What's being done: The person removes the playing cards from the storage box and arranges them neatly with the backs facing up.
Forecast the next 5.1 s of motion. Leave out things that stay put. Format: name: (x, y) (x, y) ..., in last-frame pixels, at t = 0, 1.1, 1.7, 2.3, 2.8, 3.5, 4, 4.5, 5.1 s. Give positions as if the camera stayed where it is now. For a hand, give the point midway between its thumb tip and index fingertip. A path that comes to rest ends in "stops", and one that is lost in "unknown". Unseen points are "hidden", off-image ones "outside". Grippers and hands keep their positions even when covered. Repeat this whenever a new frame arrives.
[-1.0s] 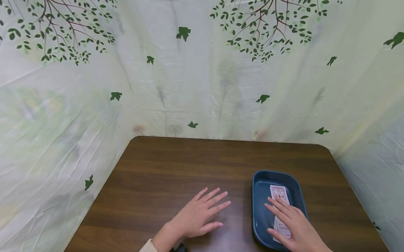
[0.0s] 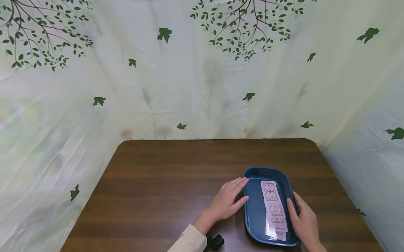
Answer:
red-patterned playing card: (270, 192) (271, 191) (271, 192) (271, 192) (272, 191) (275, 190) (265, 182) (241, 174) (230, 185)
left hand: (242, 189) (265, 188) (264, 188) (266, 189) (269, 191) (273, 189) (263, 182) (238, 175) (227, 184)

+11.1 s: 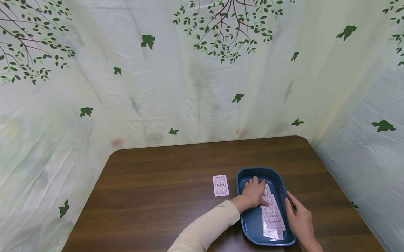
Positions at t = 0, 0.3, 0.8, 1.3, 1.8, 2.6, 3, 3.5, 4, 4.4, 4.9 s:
red-patterned playing card: (266, 194) (267, 194) (268, 193) (270, 191) (260, 185) (240, 182) (218, 182) (204, 186) stops
left hand: (262, 192) (265, 194) (267, 196) (268, 193) (256, 186) (236, 184) (215, 184) (201, 188) stops

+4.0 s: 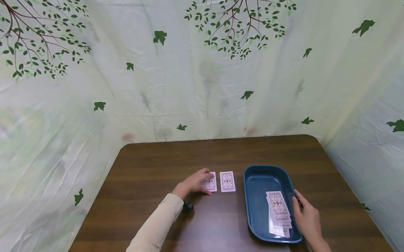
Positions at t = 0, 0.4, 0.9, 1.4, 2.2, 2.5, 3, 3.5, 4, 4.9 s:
left hand: (207, 185) (207, 184) (207, 184) (216, 176) (265, 185) (268, 192) (269, 197) (270, 197) (270, 195) (276, 202)

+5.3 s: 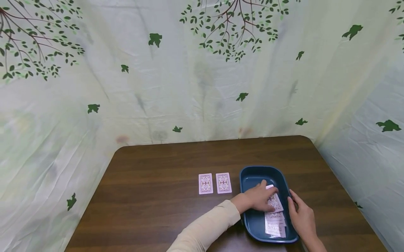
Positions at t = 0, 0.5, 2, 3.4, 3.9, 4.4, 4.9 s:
red-patterned playing card: (274, 200) (271, 196) (219, 176) (187, 183) stops
left hand: (271, 201) (268, 198) (216, 175) (183, 184) stops

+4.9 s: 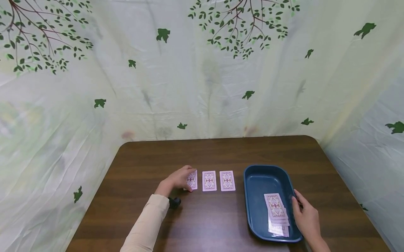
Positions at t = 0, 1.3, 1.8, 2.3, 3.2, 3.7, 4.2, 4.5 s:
left hand: (190, 179) (266, 194) (273, 204) (276, 209) (277, 209) (278, 211) (277, 206) (272, 202)

